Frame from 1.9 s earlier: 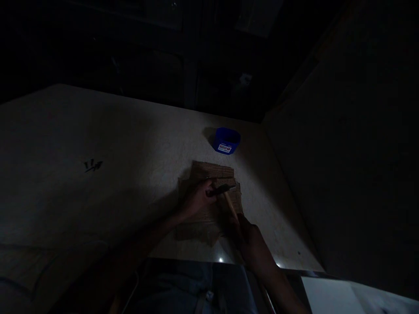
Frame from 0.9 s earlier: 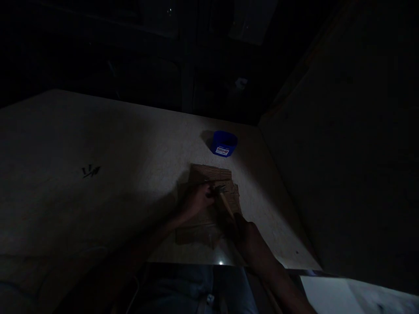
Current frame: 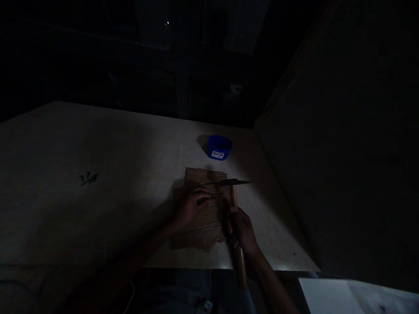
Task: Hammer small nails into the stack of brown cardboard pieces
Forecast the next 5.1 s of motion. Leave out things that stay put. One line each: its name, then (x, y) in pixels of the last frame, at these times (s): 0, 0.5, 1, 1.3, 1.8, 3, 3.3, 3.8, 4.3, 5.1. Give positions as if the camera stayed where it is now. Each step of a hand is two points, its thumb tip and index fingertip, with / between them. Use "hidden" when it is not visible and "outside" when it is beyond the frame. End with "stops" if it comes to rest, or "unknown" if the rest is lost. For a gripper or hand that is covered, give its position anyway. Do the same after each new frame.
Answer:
hammer with wooden handle: (236, 222) (235, 224) (235, 202) (227, 197) (226, 197) (238, 226) (235, 227) (236, 225) (234, 222) (237, 206)
right hand: (232, 206)/(229, 218) (231, 208)/(229, 222) (221, 202)/(223, 198) (215, 198)/(219, 194) (216, 199)/(218, 194) (229, 215)/(227, 227) (226, 219)/(225, 230) (227, 219)/(224, 228) (226, 221)/(226, 228) (222, 203)/(226, 202)

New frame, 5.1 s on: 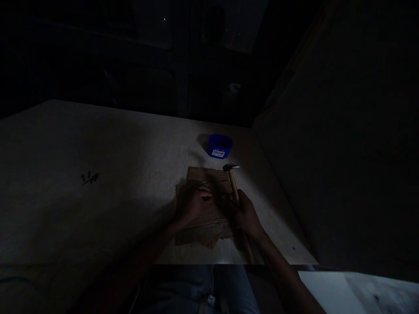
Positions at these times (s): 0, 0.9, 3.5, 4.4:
hammer with wooden handle: (238, 203) (229, 199) (262, 225) (263, 231)
left hand: (212, 198)/(214, 199) (211, 198)/(213, 198) (92, 184)/(92, 188) (151, 202)/(153, 197)
right hand: (224, 200)/(227, 200) (217, 197)/(223, 192) (251, 220)/(257, 214) (254, 227)/(261, 219)

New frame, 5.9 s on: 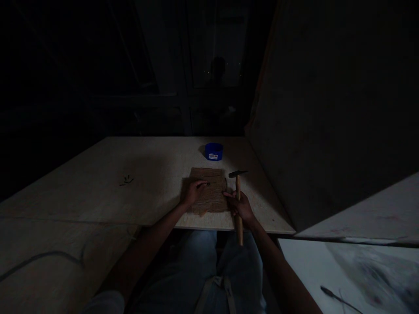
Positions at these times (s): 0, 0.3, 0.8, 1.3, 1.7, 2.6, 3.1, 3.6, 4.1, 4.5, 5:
hammer with wooden handle: (238, 202) (238, 203) (238, 203) (239, 202) (237, 203) (219, 193) (219, 193) (219, 195) stops
right hand: (228, 198)/(235, 196) (228, 197)/(235, 196) (229, 197)/(235, 196) (229, 197)/(235, 196) (228, 192)/(231, 197) (213, 189)/(213, 189) (212, 189)/(210, 191) (213, 191)/(211, 192) (212, 191)/(210, 192) (213, 191)/(211, 194) (213, 192)/(212, 196)

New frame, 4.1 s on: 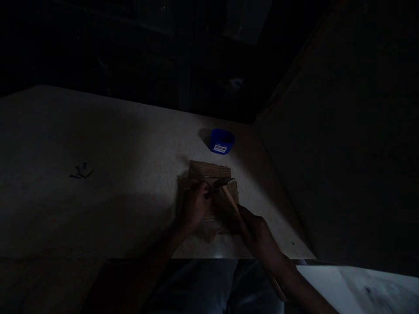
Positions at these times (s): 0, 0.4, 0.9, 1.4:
right hand: (233, 214)/(224, 210) (233, 213)/(225, 211) (232, 214)/(226, 213) (239, 203)/(233, 206)

